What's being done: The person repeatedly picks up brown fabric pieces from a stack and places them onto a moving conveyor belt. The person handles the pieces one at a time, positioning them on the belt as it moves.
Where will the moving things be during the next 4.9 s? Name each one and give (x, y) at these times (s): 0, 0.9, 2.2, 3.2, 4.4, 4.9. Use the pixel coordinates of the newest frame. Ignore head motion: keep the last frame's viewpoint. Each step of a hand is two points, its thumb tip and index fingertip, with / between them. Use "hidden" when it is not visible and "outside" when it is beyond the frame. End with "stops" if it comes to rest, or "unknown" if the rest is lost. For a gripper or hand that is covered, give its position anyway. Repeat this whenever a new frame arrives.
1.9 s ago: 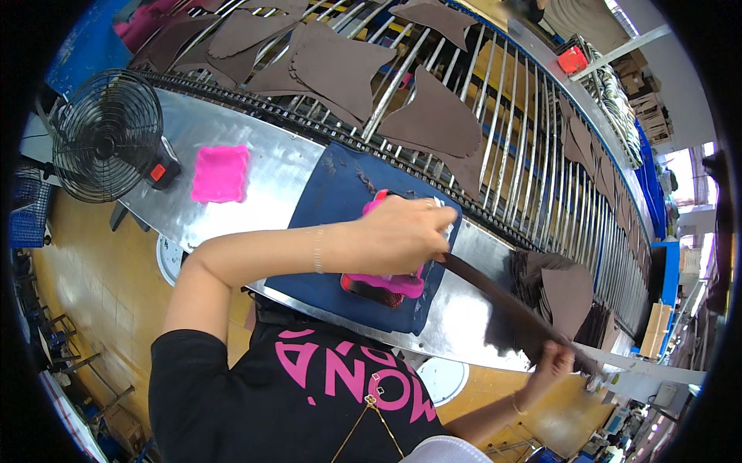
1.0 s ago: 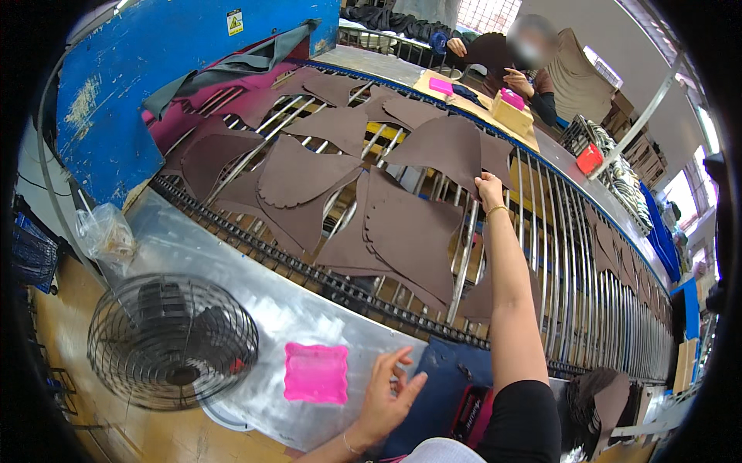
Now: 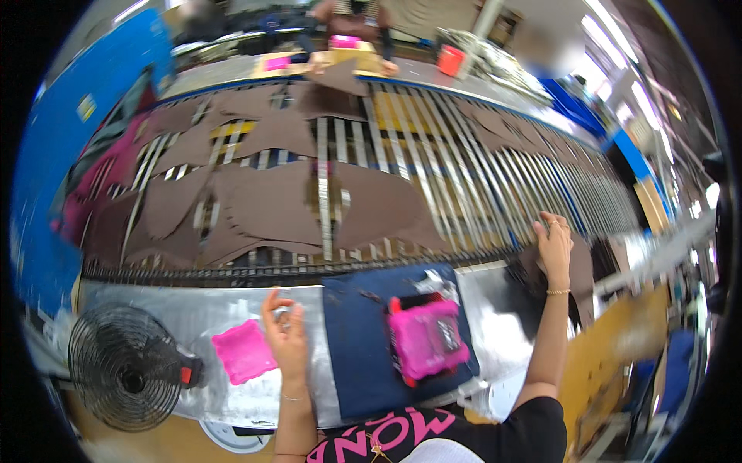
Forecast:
brown fabric piece: (573, 264) (569, 269) (482, 301) (408, 186) (338, 182) (338, 182)
left hand: (299, 308)/(277, 289) (312, 296)/(287, 273) (396, 333)/(393, 328) (457, 138)/(478, 123) (322, 292)/(314, 262) (330, 304)/(327, 273)
right hand: (536, 223)/(543, 214) (585, 282)/(595, 279) (504, 316)/(502, 312) (465, 202)/(464, 190) (585, 292)/(592, 296) (593, 292)/(601, 287)

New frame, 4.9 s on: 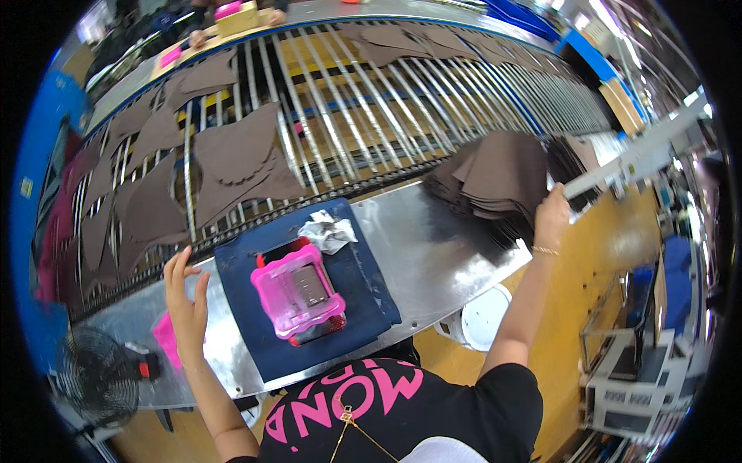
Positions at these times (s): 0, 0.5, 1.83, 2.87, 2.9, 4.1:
brown fabric piece: (508, 174) (257, 157) (459, 147) (243, 171) (242, 170) (226, 172)
brown fabric piece: hidden (482, 187) hidden (519, 159) (527, 147) (421, 221)
left hand: (205, 276)/(189, 249) (216, 259)/(211, 232) (382, 205)/(377, 160) (218, 183)/(205, 188) (214, 182)/(196, 188) (278, 289)/(271, 286)
right hand: (547, 199)/(556, 193) (395, 214)/(411, 188) (550, 192)/(550, 185) (565, 192)/(573, 190) (572, 187)/(577, 187) (436, 245)/(435, 240)

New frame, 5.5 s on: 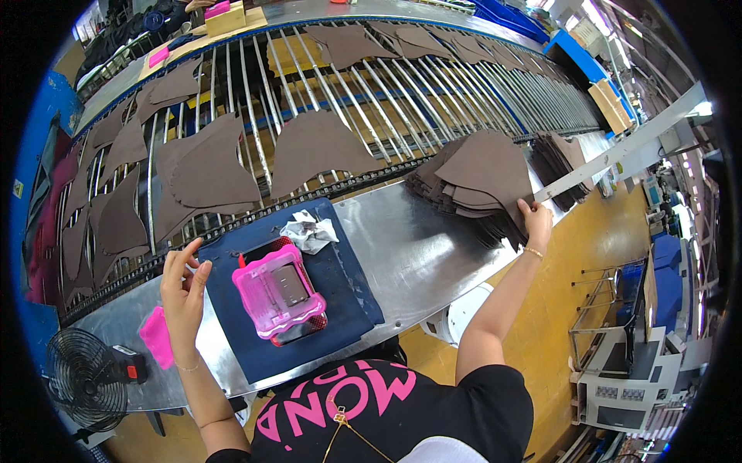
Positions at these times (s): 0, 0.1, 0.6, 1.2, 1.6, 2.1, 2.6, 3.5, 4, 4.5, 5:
brown fabric piece: (489, 168) (489, 166) (494, 168) (254, 137) (214, 213) (381, 235) (399, 127) (265, 153) stops
brown fabric piece: hidden hidden hidden (470, 173) (470, 173) (470, 173) (470, 173) (470, 173) (487, 166) (359, 110) (185, 188)
left hand: (209, 264)/(200, 241) (213, 262)/(206, 238) (209, 271)/(199, 245) (187, 252)/(191, 256) (135, 318)/(131, 318) (264, 284)/(263, 276) (242, 169)/(223, 144) (165, 248)/(145, 226) (183, 242)/(164, 218) (230, 228)/(194, 180) (125, 303)/(120, 297)
right hand: (521, 202)/(533, 206) (518, 201)/(529, 203) (523, 203)/(536, 205) (359, 199)/(365, 174) (289, 266)/(287, 256) (424, 246)/(423, 240) (463, 150)/(472, 152) (500, 145)/(507, 148) (514, 198)/(531, 198) (428, 180)/(424, 163) (285, 256)/(289, 239)

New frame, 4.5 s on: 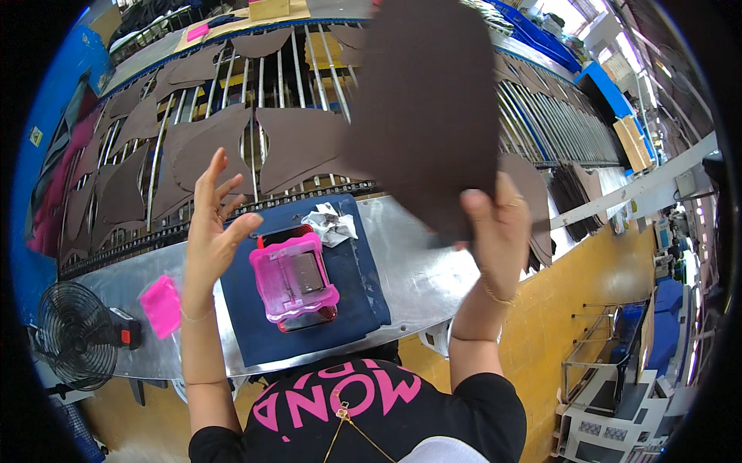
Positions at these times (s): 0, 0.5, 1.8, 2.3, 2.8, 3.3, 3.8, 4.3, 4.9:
brown fabric piece: (427, 110) (222, 157) (381, 203) (313, 115) (291, 130) (251, 135) stops
brown fabric piece: (524, 185) (524, 185) (524, 185) (524, 185) (524, 185) (513, 196) (522, 195) (295, 123) (229, 245)
left hand: (259, 207)/(228, 154) (134, 265)/(130, 258) (377, 137)/(375, 137) (297, 56)/(305, 9) (183, 198)/(150, 167) (195, 212)/(167, 184) (200, 220)/(170, 188) (217, 202)/(213, 179) (162, 293)/(160, 292)
right hand: (461, 189)/(458, 173) (309, 244)/(315, 228) (536, 202)/(564, 174) (340, 119)/(338, 116) (335, 125)/(343, 123) (532, 220)/(547, 225) (549, 222)/(559, 217) (417, 186)/(413, 175) (324, 254)/(320, 251)

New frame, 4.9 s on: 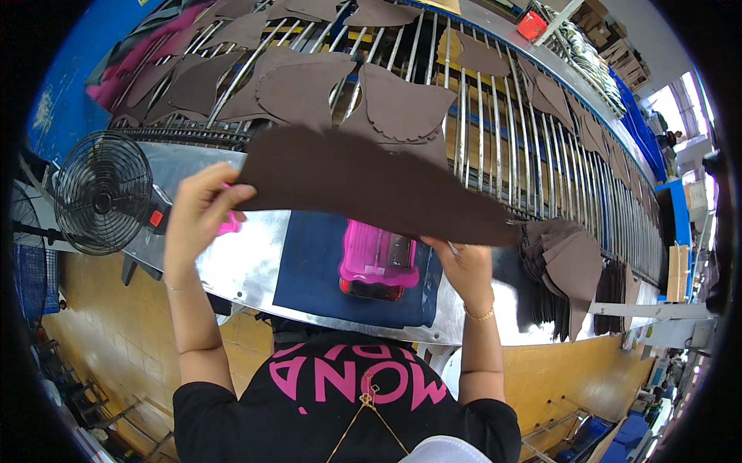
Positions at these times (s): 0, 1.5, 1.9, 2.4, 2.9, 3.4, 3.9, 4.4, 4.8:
brown fabric piece: (365, 183) (329, 14) (329, 32) (315, 27) stops
brown fabric piece: (576, 266) (576, 266) (576, 266) (576, 266) (576, 270) (577, 271) (548, 158) (374, 137) (441, 227)
left hand: (247, 192)/(244, 189) (283, 184)/(286, 174) (285, 187)/(291, 179) (277, 180)/(280, 177) (269, 173)/(273, 170) (295, 176)/(298, 170) (381, 172)/(379, 138) (230, 170)/(235, 164) (329, 208)/(324, 205)
right hand: (425, 237)/(425, 232) (366, 32)/(364, 28) (377, 43)/(378, 35) (506, 127)/(511, 115) (581, 297)/(582, 312) (586, 305)/(597, 315) (583, 246)/(589, 240) (413, 226)/(418, 218) (472, 262)/(472, 256)

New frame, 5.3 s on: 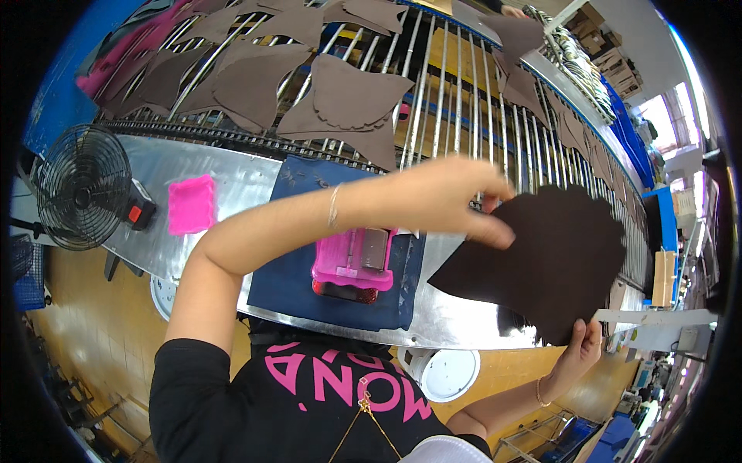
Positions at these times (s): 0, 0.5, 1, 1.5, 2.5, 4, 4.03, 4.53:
brown fabric piece: (551, 257) (399, 93) (362, 105) (350, 102) stops
brown fabric piece: (555, 271) (556, 270) (557, 270) (557, 267) (590, 192) (501, 139) (489, 134) (450, 147)
left hand: (505, 234)/(495, 209) (355, 90)/(353, 82) (321, 98)/(302, 92) (307, 104)/(296, 85) (403, 180)/(411, 128) (369, 199)/(374, 154) (353, 195)/(360, 149) (258, 189)/(261, 153)
right hand: (579, 318)/(579, 318) (557, 314)/(563, 324) (563, 323)/(576, 328) (554, 308)/(562, 318) (588, 283)/(595, 270) (529, 203)/(533, 197) (521, 194)/(525, 188) (520, 188)/(532, 183)

